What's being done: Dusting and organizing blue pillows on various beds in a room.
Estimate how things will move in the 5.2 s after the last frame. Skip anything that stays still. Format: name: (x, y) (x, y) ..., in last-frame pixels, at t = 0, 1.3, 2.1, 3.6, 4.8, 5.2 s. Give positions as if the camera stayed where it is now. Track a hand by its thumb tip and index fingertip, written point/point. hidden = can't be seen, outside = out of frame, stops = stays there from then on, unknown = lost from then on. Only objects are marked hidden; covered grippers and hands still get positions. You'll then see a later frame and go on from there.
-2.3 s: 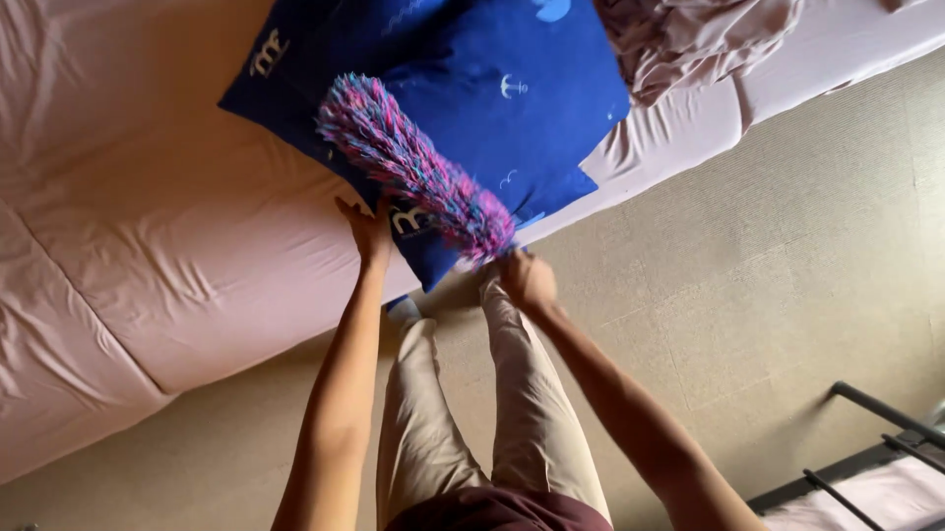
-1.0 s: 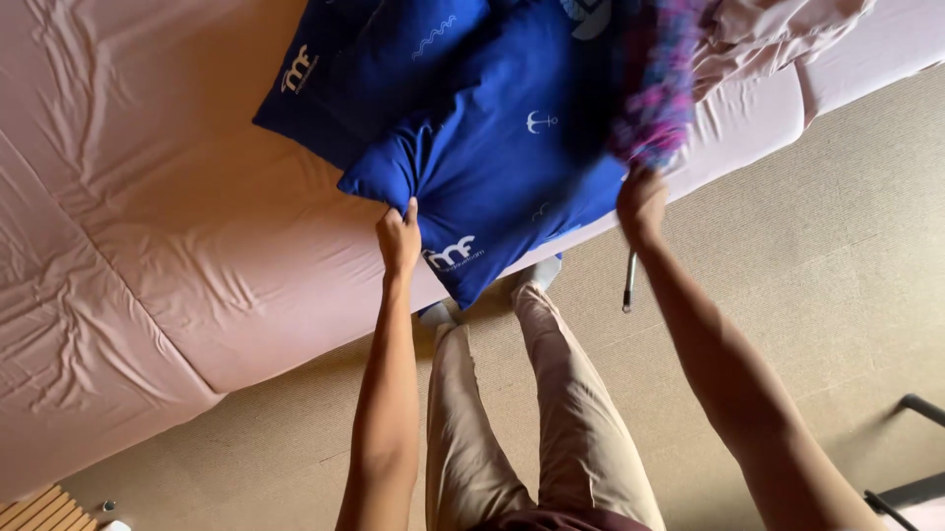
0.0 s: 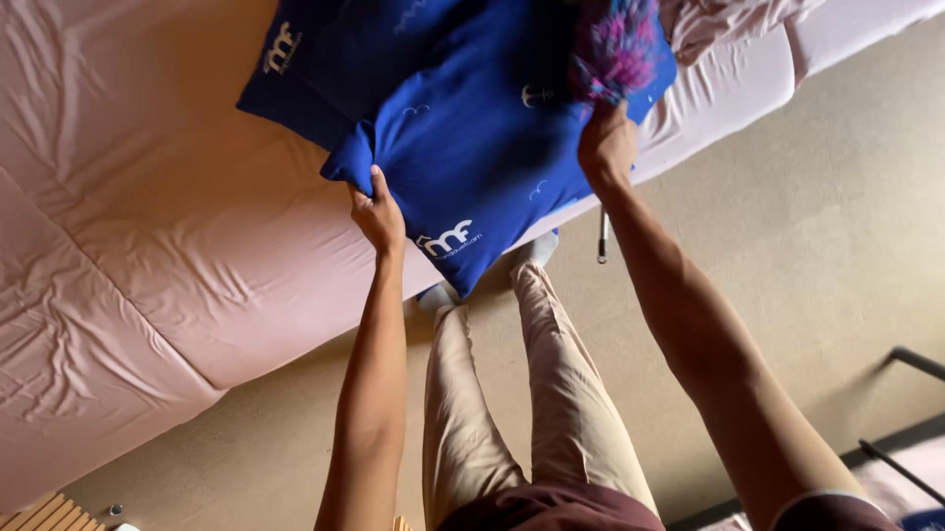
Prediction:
pink and blue fluffy duster: (614, 59) (543, 111) (592, 78) (691, 148) (626, 150) (510, 120)
blue nautical pillow: (487, 140) (430, 156) (470, 160) (520, 153) (493, 174) (490, 193)
left hand: (376, 164)/(371, 168) (301, 150)/(294, 154) (437, 159)/(386, 126) (429, 141)/(395, 97) (455, 121)/(382, 105) (418, 119)/(409, 107)
right hand: (600, 108)/(601, 119) (585, 212)/(589, 215) (600, 147)/(609, 152) (609, 175)/(612, 177) (581, 241)/(570, 244) (558, 206)/(556, 221)

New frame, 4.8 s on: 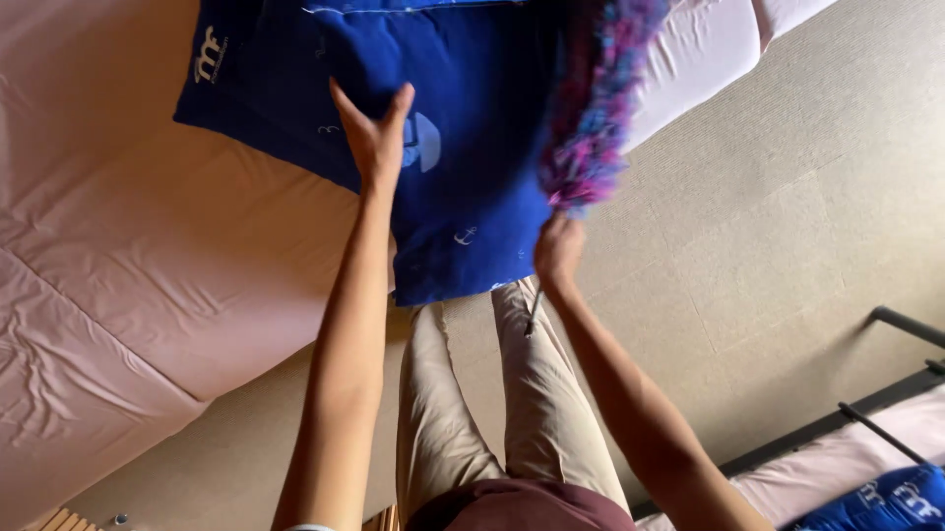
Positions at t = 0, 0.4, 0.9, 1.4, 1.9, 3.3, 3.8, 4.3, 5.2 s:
pink and blue fluffy duster: (594, 115) (470, 90) (392, 102) (390, 90) (374, 138) (454, 97) (563, 206) (727, 327) (748, 462)
blue nautical pillow: (458, 148) (457, 166) (489, 131) (503, 124) (475, 135) (467, 276) outside outside (885, 348)
left hand: (412, 94)/(339, 83) (373, 94)/(365, 82) (374, 117)/(378, 108) (389, 107)/(390, 105) (360, 97)/(355, 101) (415, 176)/(410, 197) (368, 435)/(392, 408) (543, 480)/(535, 418) outside
right hand: (554, 212)/(544, 216) (526, 177)/(526, 193) (489, 180)/(494, 180) (493, 175)/(496, 170) (488, 212)/(496, 208) (524, 267)/(530, 270) (580, 387)/(573, 395) (661, 349)/(641, 355) (763, 415)/(740, 395)

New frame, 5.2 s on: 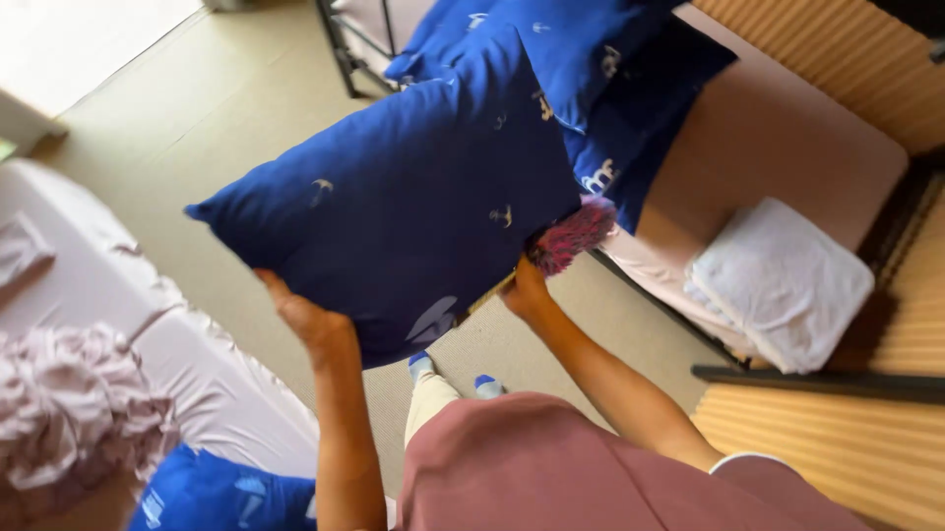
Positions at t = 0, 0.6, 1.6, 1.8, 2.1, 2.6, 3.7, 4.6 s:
pink and blue fluffy duster: (569, 239) (616, 233) (574, 235) (578, 248) (517, 229) (243, 296) outside outside
blue nautical pillow: (406, 207) (489, 195) (542, 180) (542, 180) (542, 180) (542, 180) hidden hidden
blue nautical pillow: (229, 499) (229, 499) (229, 499) (229, 499) (229, 499) (229, 499) (229, 499) outside
left hand: (255, 261)/(272, 243) (357, 226)/(369, 224) (438, 275)/(443, 281) (439, 286)/(443, 288) (393, 294)/(403, 293) outside/(158, 523) outside outside
right hand: (518, 237)/(507, 249) (569, 214)/(556, 228) (543, 263)/(534, 280) (537, 281)/(528, 298) (484, 280)/(481, 304) (290, 365)/(293, 391) outside outside

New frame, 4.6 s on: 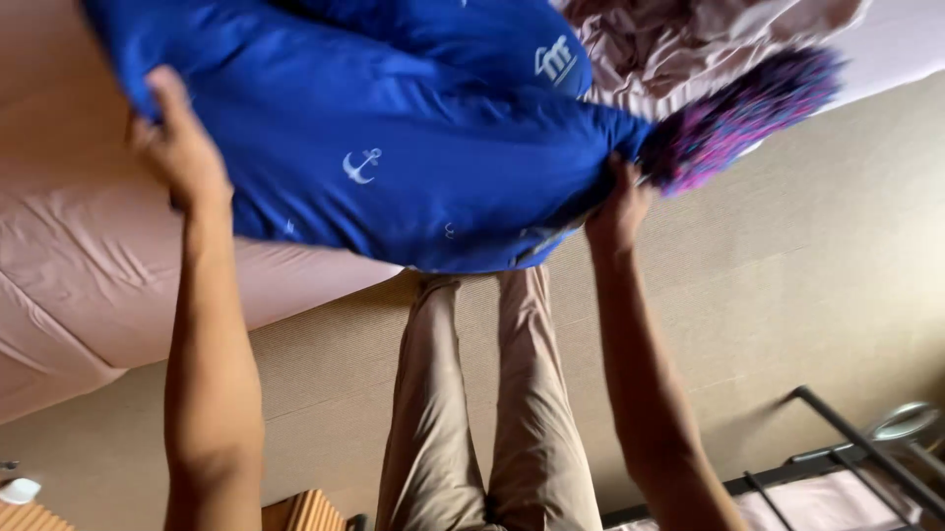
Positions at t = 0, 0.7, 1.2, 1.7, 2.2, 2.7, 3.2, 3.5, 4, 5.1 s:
pink and blue fluffy duster: (731, 125) (302, 220) (473, 105) (528, 70) (470, 89) (427, 103) (558, 85) (483, 116) (462, 122) (565, 90)
blue nautical pillow: (391, 155) (465, 117) (427, 136) (431, 144) (431, 148) (427, 149) (433, 159) (428, 164) (432, 165) (431, 175)
left hand: (176, 81)/(188, 97) (288, 194)/(240, 212) (286, 192)/(274, 204) (264, 204)/(273, 186) (265, 215)/(275, 192) (282, 210)/(289, 204) (301, 209)/(251, 199) (380, 195)/(309, 157) (398, 230)/(328, 171) (409, 176)/(377, 192)
right hand: (618, 162)/(613, 176) (436, 296)/(448, 278) (494, 214)/(495, 215) (519, 172)/(517, 174) (475, 185)/(472, 183) (464, 197)/(459, 186) (558, 169)/(554, 143) (529, 198)/(522, 190) (498, 197)/(502, 204) (540, 183)/(540, 191)

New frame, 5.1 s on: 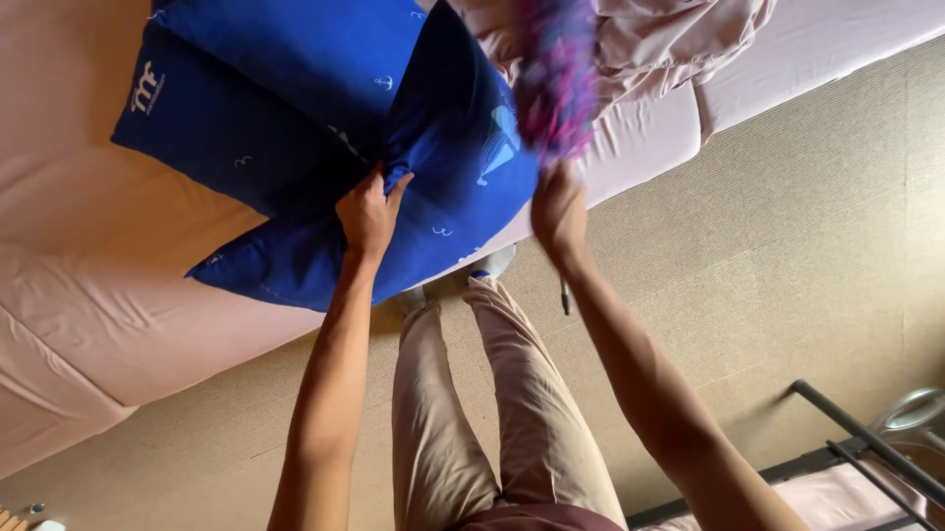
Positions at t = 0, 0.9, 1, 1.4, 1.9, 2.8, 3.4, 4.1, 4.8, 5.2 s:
pink and blue fluffy duster: (557, 81) (447, 105) (449, 109) (489, 94) (556, 116) (493, 95) (372, 170) (440, 102) (479, 88) (352, 194)
blue nautical pillow: (421, 184) (399, 162) (400, 163) (401, 163) (406, 159) (379, 162) (454, 109) (399, 134) (401, 142) (450, 132)
left hand: (419, 171)/(389, 190) (369, 124)/(324, 85) (383, 125)/(345, 74) (387, 172)/(330, 112) (372, 162)/(317, 114) (305, 120)/(314, 153) (342, 181)/(351, 193) (343, 201)/(290, 218) (310, 195)/(296, 199) (352, 245)/(349, 251)
right hand: (542, 169)/(541, 178) (486, 198)/(486, 198) (482, 209)/(486, 181) (506, 175)/(499, 166) (523, 201)/(514, 203) (491, 225)/(486, 232) (474, 248)/(466, 229) (515, 209)/(518, 210) (521, 182)/(513, 178) (465, 238)/(465, 233)

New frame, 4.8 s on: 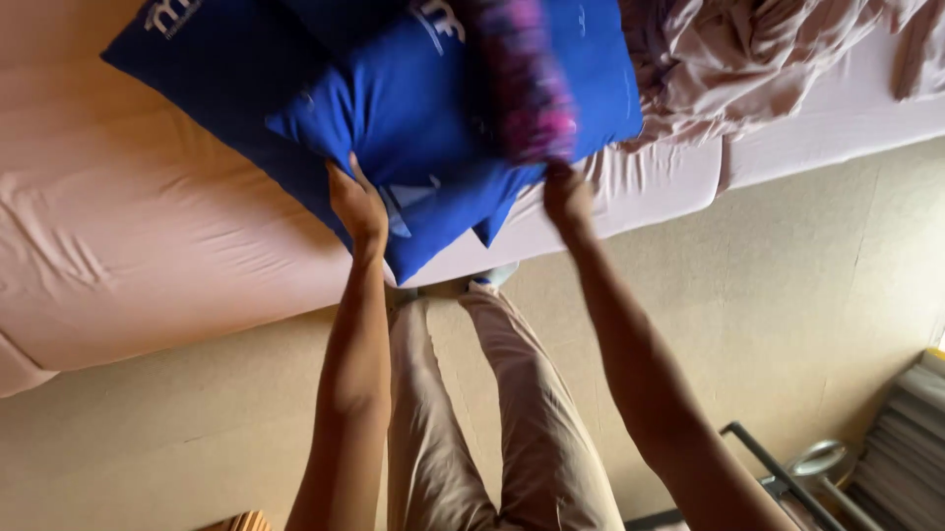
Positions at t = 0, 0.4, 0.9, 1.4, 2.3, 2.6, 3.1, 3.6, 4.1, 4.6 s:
pink and blue fluffy duster: (529, 86) (393, 160) (497, 76) (578, 96) (506, 119) (595, 134) (634, 135) (489, 110) (595, 100) (561, 88)
blue nautical pillow: (450, 118) (500, 118) (444, 142) (432, 131) (450, 141) (443, 119) (463, 66) (462, 46) (465, 81) (433, 105)
left hand: (354, 152)/(338, 154) (384, 209)/(378, 215) (335, 224)/(320, 222) (439, 146)/(380, 92) (420, 157)/(373, 122) (475, 112)/(447, 121) (455, 181)/(457, 167) (396, 41)/(327, 33) (399, 129)/(392, 128) (394, 210)/(387, 208)
right hand: (551, 181)/(543, 177) (494, 222)/(494, 218) (541, 174)/(545, 167) (567, 170)/(572, 155) (533, 227)/(540, 211) (556, 236)/(547, 236) (574, 227)/(559, 222) (505, 207)/(497, 210) (573, 155)/(564, 166) (547, 166)/(540, 164)

